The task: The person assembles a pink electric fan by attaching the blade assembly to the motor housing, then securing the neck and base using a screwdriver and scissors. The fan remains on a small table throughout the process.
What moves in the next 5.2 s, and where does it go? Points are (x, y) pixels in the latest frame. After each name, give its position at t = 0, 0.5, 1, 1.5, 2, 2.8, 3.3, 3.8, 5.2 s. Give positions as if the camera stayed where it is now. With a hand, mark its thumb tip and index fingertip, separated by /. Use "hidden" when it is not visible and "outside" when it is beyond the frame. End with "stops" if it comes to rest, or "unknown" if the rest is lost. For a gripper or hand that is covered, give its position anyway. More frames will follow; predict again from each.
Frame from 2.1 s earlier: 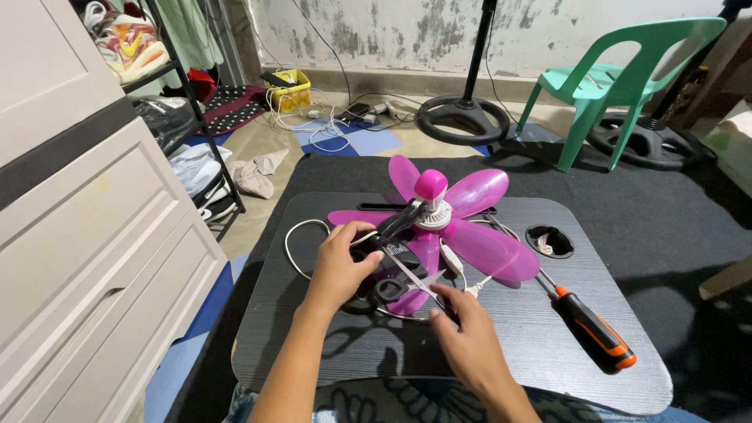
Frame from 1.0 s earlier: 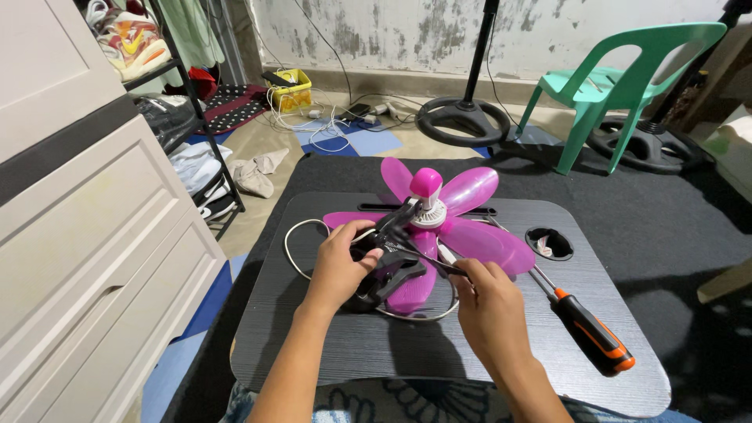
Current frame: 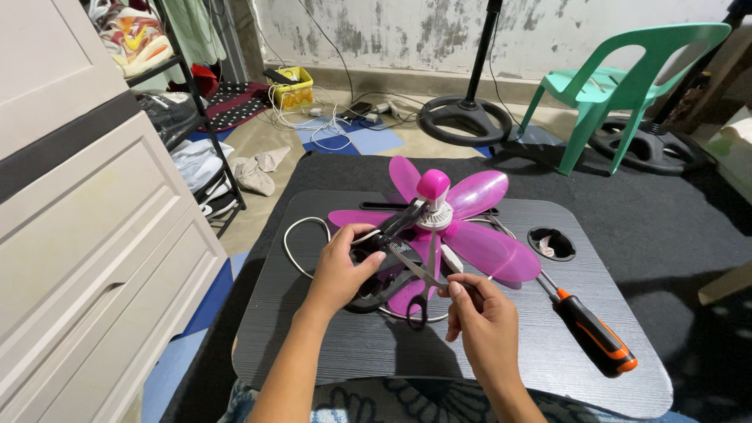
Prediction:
left hand: (381, 256)/(373, 234) (379, 254)/(369, 232) (380, 254)/(368, 230) (380, 254)/(369, 233) (377, 253)/(369, 227) (379, 254)/(370, 227) (377, 255)/(369, 227) (376, 255)/(368, 228) (360, 242)/(364, 228)
right hand: (455, 285)/(447, 279) (455, 287)/(446, 283) (450, 285)/(444, 281) (458, 283)/(441, 286) (440, 300)/(440, 307) (468, 267)/(453, 270) (445, 304)/(457, 268) (448, 293)/(443, 273) (440, 306)/(437, 301)

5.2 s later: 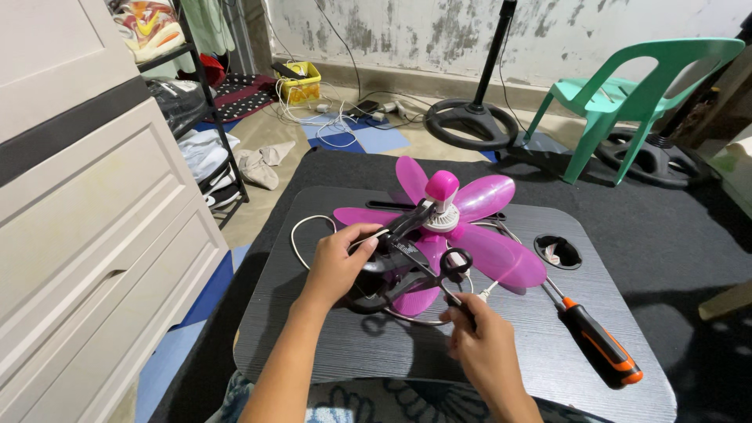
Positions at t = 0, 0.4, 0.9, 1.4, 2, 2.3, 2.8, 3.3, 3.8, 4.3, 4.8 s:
pink clip fan with black clamp: (430, 233) (432, 231) (433, 231) (432, 230) (421, 228) (418, 227) (418, 228) (418, 227) (415, 225) (406, 220) (400, 226)
black-handled scissors: (438, 280) (448, 267) (444, 257) (446, 254) (429, 259) (432, 259) (429, 265) (435, 249) (434, 239) (430, 251) (430, 262)
left hand: (374, 239)/(379, 226) (373, 228)/(380, 221) (332, 257)/(306, 238) (347, 275)/(328, 264) (332, 270)/(337, 262) (330, 270)/(337, 259) (330, 271)/(338, 260) (329, 272)/(336, 258) (333, 273)/(339, 258) (335, 276)/(340, 260) (328, 293)/(337, 277)
right hand: (451, 308)/(447, 303) (469, 270)/(474, 248) (483, 251)/(468, 245) (484, 252)/(473, 249) (454, 289)/(467, 258) (453, 279)/(446, 273) (457, 272)/(452, 261) (468, 258)/(483, 238) (468, 257)/(470, 244) (461, 281)/(455, 265) (468, 269)/(453, 274)

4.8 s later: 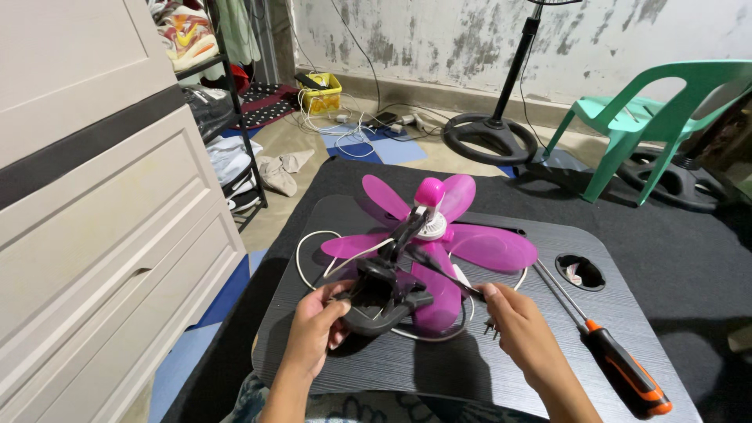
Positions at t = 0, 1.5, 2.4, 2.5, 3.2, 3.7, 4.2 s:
right hand: (487, 286)/(471, 290) (477, 293)/(480, 275) (474, 289)/(480, 271) (479, 290)/(484, 272) (487, 296)/(488, 280) (495, 271)/(501, 257) (497, 272)/(477, 275)

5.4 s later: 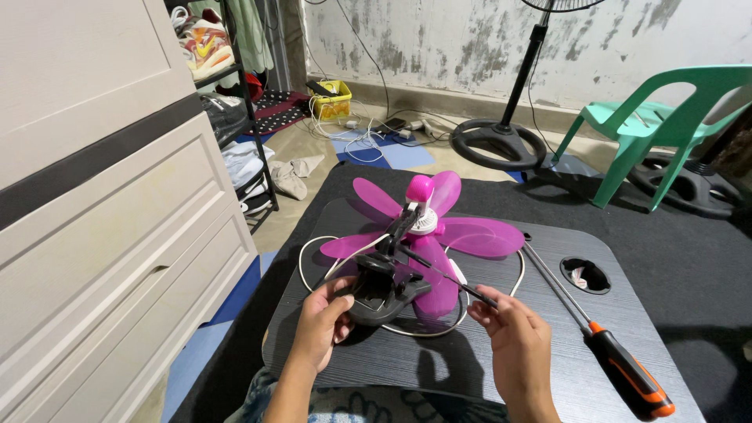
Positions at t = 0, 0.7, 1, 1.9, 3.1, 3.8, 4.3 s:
right hand: (498, 301)/(483, 289) (499, 272)/(509, 258) (501, 273)/(507, 253) (525, 266)/(502, 280) (502, 288)/(500, 275) (524, 285)/(504, 279) (504, 311)/(515, 292)

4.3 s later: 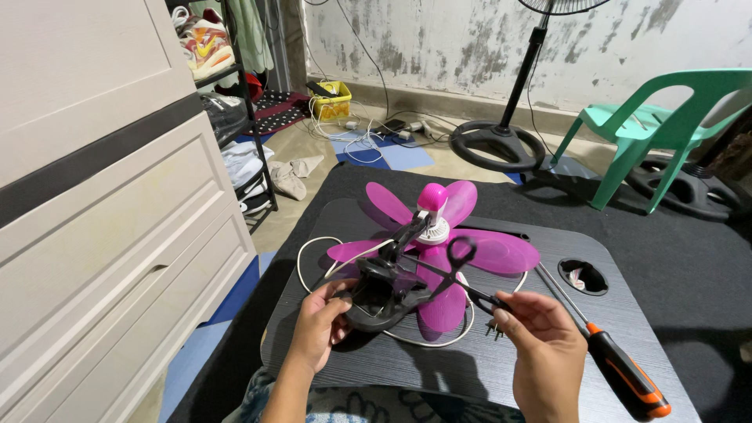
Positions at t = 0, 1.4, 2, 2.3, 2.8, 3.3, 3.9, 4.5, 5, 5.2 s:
black-handled scissors: (452, 277) (453, 285) (455, 286) (455, 287) (454, 288) (451, 288) (443, 291) (434, 261) (429, 254) (430, 251)
left hand: (347, 303)/(357, 287) (347, 303)/(358, 286) (348, 304)/(359, 289) (349, 304)/(360, 288) (349, 303)/(359, 287) (348, 302)/(360, 287) (347, 305)/(358, 289) (349, 296)/(329, 258) (328, 259)/(323, 246) (326, 251)/(323, 239)
right hand: (504, 314)/(515, 295) (521, 296)/(504, 295) (494, 313)/(490, 296) (489, 318)/(468, 301) (487, 322)/(467, 301) (483, 323)/(462, 302) (472, 311)/(461, 301) (458, 272)/(471, 253) (462, 260)/(450, 255) (450, 269)/(446, 259)

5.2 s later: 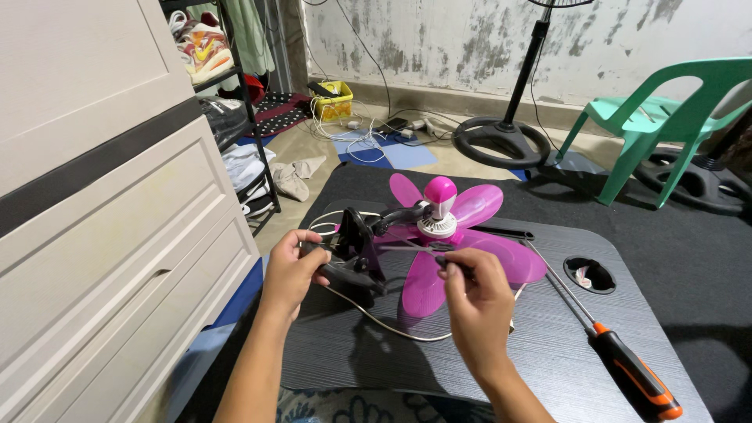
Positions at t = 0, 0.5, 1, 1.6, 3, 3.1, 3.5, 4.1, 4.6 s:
black-handled scissors: (430, 249) (411, 259) (425, 260) (420, 251) (426, 251) (428, 252) (413, 265) (565, 313) (547, 314)
left hand: (326, 251)/(323, 239) (323, 244)/(318, 240) (340, 275)/(321, 242) (358, 263)/(329, 235) (368, 270)/(324, 210) (364, 269)/(320, 209) (343, 287)/(291, 227) (347, 302)/(298, 242) (348, 301)/(298, 246)
right hand: (450, 267)/(446, 257) (434, 291)/(431, 278) (450, 278)/(446, 267) (441, 283)/(419, 270) (445, 273)/(436, 252) (445, 271)/(436, 247) (437, 281)/(428, 257) (561, 325)/(564, 304) (540, 341)/(554, 314)

